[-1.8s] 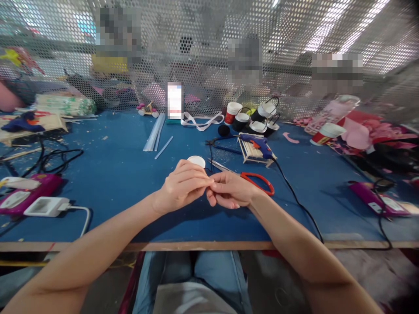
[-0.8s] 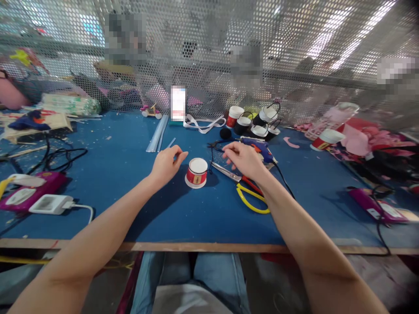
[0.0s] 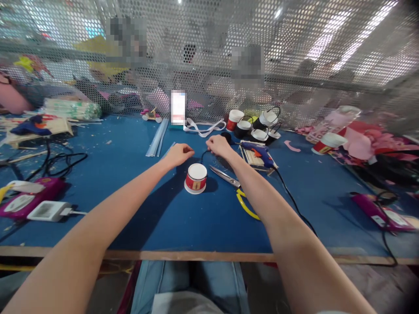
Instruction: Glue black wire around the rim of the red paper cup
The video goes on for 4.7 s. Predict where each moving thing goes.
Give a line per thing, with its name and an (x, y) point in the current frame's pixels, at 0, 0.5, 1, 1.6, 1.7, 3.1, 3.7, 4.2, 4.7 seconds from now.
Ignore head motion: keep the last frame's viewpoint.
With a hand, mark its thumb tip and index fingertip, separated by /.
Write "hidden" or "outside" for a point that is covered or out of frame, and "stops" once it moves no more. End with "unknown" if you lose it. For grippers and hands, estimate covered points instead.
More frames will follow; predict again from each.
red paper cup: (196, 178) (196, 178) (196, 178) (196, 178) (196, 178) (213, 186) (211, 191) stops
dark-handled pliers: (212, 151) (211, 150) (208, 135) (190, 143) stops
black wire strand: (204, 154) (205, 156) (207, 154) (202, 158) (202, 158) (212, 173) (214, 179) stops
left hand: (195, 153)/(192, 153) (203, 156)/(202, 155) (201, 155)/(201, 155) (180, 174)/(192, 168) (180, 180)/(193, 169) (212, 197)/(209, 183) (206, 182)/(205, 181) (205, 177)/(205, 179) (206, 180)/(206, 181)
right hand: (209, 144)/(208, 147) (220, 154)/(218, 152) (215, 141)/(212, 139) (198, 143)/(196, 138) (199, 143)/(197, 139) (214, 188)/(209, 177) (210, 194)/(208, 181) stops

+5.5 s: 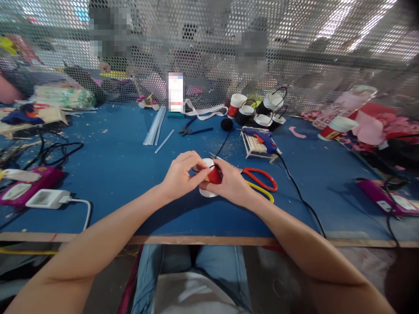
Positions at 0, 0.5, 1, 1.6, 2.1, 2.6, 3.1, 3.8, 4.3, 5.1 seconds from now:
red paper cup: (210, 176) (209, 176) (209, 170) (201, 150) (211, 153) (212, 163) (207, 163) stops
blue hot glue gun: (263, 138) (263, 138) (263, 138) (263, 138) (262, 137) (256, 141) (248, 149) (240, 159) (240, 160) (244, 155)
black wire strand: (212, 167) (211, 167) (209, 167) (204, 151) (207, 155) (204, 167) (201, 163) stops
left hand: (209, 172)/(205, 172) (209, 171)/(205, 173) (206, 175)/(208, 154) (199, 159)/(191, 138) (203, 166)/(205, 142) (206, 170)/(205, 146) (202, 167)/(201, 148) (200, 164)/(198, 144) stops
right hand: (201, 183)/(207, 166) (200, 183)/(206, 167) (202, 183)/(206, 159) (234, 151)/(228, 146) (265, 144)/(270, 144) unknown

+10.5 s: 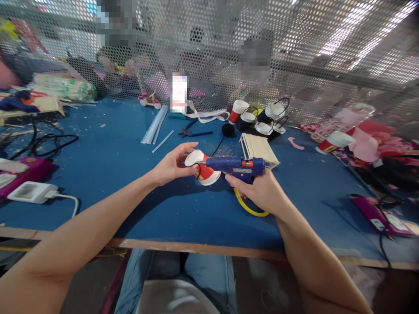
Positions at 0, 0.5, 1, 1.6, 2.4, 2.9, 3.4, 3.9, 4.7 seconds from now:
red paper cup: (204, 169) (204, 169) (204, 168) (201, 171) (190, 145) (191, 142) (202, 168) (204, 183) (205, 182)
blue hot glue gun: (238, 167) (237, 166) (249, 155) (273, 142) (267, 150) stops
black wire strand: (198, 167) (198, 167) (197, 167) (198, 171) (191, 150) (199, 153) (211, 155) (211, 167) (211, 165)
left hand: (197, 171)/(200, 145) (198, 171)/(200, 145) (197, 171)/(199, 144) (196, 174)/(200, 149) (192, 154)/(178, 129) (193, 156)/(177, 127) (198, 169)/(195, 145) (204, 181)/(207, 155) (203, 180)/(206, 157)
right hand: (226, 176)/(236, 184) (226, 176)/(236, 185) (237, 165)/(237, 171) (267, 146)/(272, 151) (189, 184)/(193, 180) (204, 167)/(200, 156) (230, 149)/(221, 147) (218, 162)/(214, 160) (221, 161)/(221, 162)

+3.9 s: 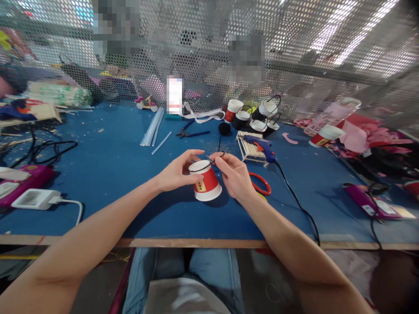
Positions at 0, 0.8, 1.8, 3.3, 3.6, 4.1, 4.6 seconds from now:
red paper cup: (205, 181) (205, 179) (209, 180) stops

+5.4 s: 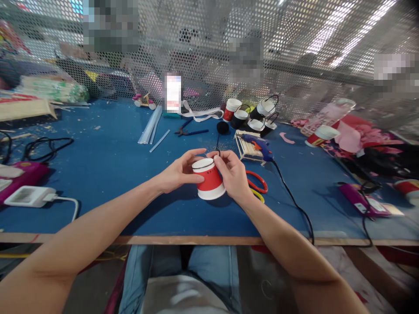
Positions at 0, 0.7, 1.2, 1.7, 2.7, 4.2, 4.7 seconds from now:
left hand: (204, 180)/(209, 151) (204, 180)/(209, 152) (204, 179)/(208, 151) (203, 177)/(205, 151) (208, 180)/(207, 157) (202, 175)/(200, 172) (201, 175)/(199, 172)
right hand: (217, 157)/(214, 158) (219, 157)/(216, 159) (216, 157)/(215, 161) (216, 157)/(215, 160) (211, 164)/(212, 165) (210, 166)/(211, 168) (209, 166)/(210, 168)

